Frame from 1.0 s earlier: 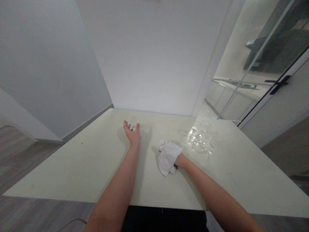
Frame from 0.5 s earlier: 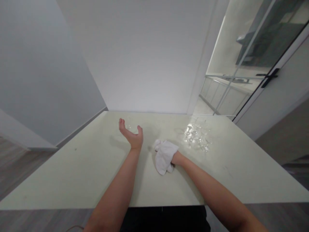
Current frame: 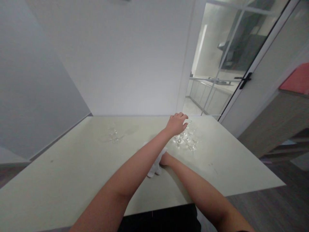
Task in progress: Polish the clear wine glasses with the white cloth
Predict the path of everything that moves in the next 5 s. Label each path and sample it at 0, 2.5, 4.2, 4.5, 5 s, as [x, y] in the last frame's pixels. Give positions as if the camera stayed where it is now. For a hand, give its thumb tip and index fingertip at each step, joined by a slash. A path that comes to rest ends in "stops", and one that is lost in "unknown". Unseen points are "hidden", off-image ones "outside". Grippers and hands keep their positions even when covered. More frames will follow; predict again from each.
white cloth: [156, 166] [157, 170] [152, 160] stops
clear wine glass: hidden [192, 141] hidden [115, 143] [109, 145]
clear wine glass: hidden [186, 137] hidden [107, 138] [106, 138]
left hand: [186, 125]/[187, 120] [194, 132]/[192, 130] unknown

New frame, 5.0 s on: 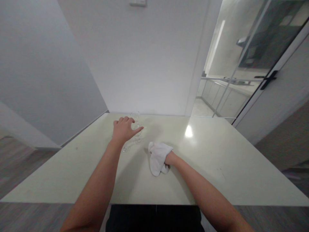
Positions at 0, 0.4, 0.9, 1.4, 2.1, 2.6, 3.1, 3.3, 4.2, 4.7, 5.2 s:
white cloth: [158, 158] [159, 158] [164, 150] [168, 147] [169, 144] [171, 144] [168, 145] [167, 145] [168, 152] [167, 148] [167, 154]
clear wine glass: [135, 132] [135, 132] [135, 132] [135, 132] [135, 132] [136, 135] [160, 141] [160, 141] [161, 144] stops
left hand: [143, 128]/[135, 124] [143, 128]/[139, 127] [160, 143]/[160, 146] [165, 152]/[164, 153] [148, 135]/[142, 127] [147, 134]/[135, 127] [161, 147]/[163, 135] [161, 147]/[162, 138] [158, 143]/[157, 142] [159, 142]/[157, 143] [155, 140]/[154, 143]
right hand: [155, 157]/[152, 153] [155, 156]/[152, 153] [161, 145]/[159, 143] [170, 139]/[166, 140] [174, 136]/[169, 138] [175, 136]/[171, 138] unknown

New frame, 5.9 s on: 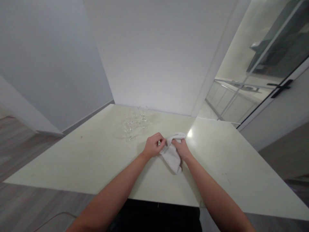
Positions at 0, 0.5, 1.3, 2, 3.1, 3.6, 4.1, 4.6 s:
clear wine glass: [170, 143] [168, 141] [167, 145] [167, 147] [168, 147] [167, 148] [166, 146] [166, 132]
left hand: [165, 141]/[164, 144] [161, 133]/[161, 141] [159, 135]/[160, 141] [159, 136]/[160, 142] [160, 137]/[161, 143] [159, 136]/[160, 142] [157, 133]/[159, 140] [157, 130]/[159, 134]
right hand: [171, 140]/[172, 138] [168, 146]/[168, 139] [168, 147]/[168, 145] [168, 147]/[169, 148] [169, 148]/[169, 148] [168, 151]/[166, 148] [168, 149]/[167, 149] [171, 139]/[167, 138]

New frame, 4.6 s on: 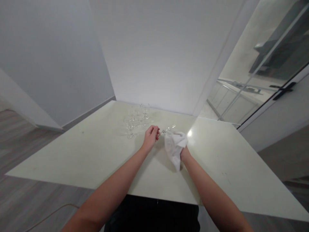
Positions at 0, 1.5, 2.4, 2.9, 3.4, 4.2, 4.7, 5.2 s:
white cloth: [175, 147] hidden [167, 153] [171, 153] [175, 155] [169, 162] hidden hidden
clear wine glass: [168, 131] [169, 139] [164, 134] [166, 135] [169, 141] [197, 130] [202, 130] [204, 131]
left hand: [159, 128]/[160, 132] [171, 141]/[170, 133] [162, 130]/[164, 127] [168, 141]/[167, 127] [174, 149]/[173, 132] [202, 135]/[198, 124] [211, 130]/[204, 121] [194, 125]/[189, 111]

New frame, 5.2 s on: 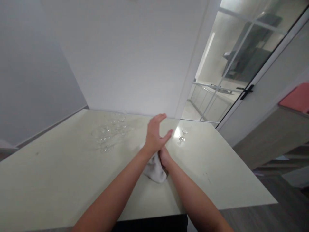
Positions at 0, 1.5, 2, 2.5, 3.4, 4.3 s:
white cloth: hidden [152, 157] [154, 153] [155, 152] [158, 148] [160, 146]
clear wine glass: [104, 142] [146, 153] [148, 151] [146, 149] [148, 143] [153, 146]
left hand: [171, 132]/[165, 118] [154, 157]/[156, 149] [153, 153]/[155, 144] [151, 150]/[154, 143] [152, 146]/[151, 135] [155, 151]/[157, 140]

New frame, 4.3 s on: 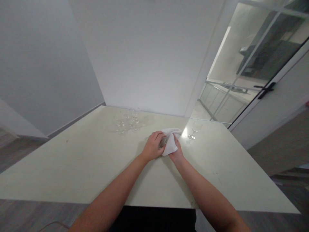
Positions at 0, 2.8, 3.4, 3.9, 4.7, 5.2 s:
white cloth: [170, 142] [171, 141] [168, 151] [168, 153] [171, 156] [170, 149]
left hand: [166, 146]/[167, 136] [167, 143]/[163, 147] [153, 132]/[154, 142] [153, 133]/[154, 143] [151, 135]/[152, 143] [154, 133]/[154, 139]
right hand: [172, 134]/[170, 133] [171, 136]/[171, 135] [166, 144]/[166, 141] [163, 149]/[164, 144] [163, 151]/[162, 145] [175, 132]/[166, 135]

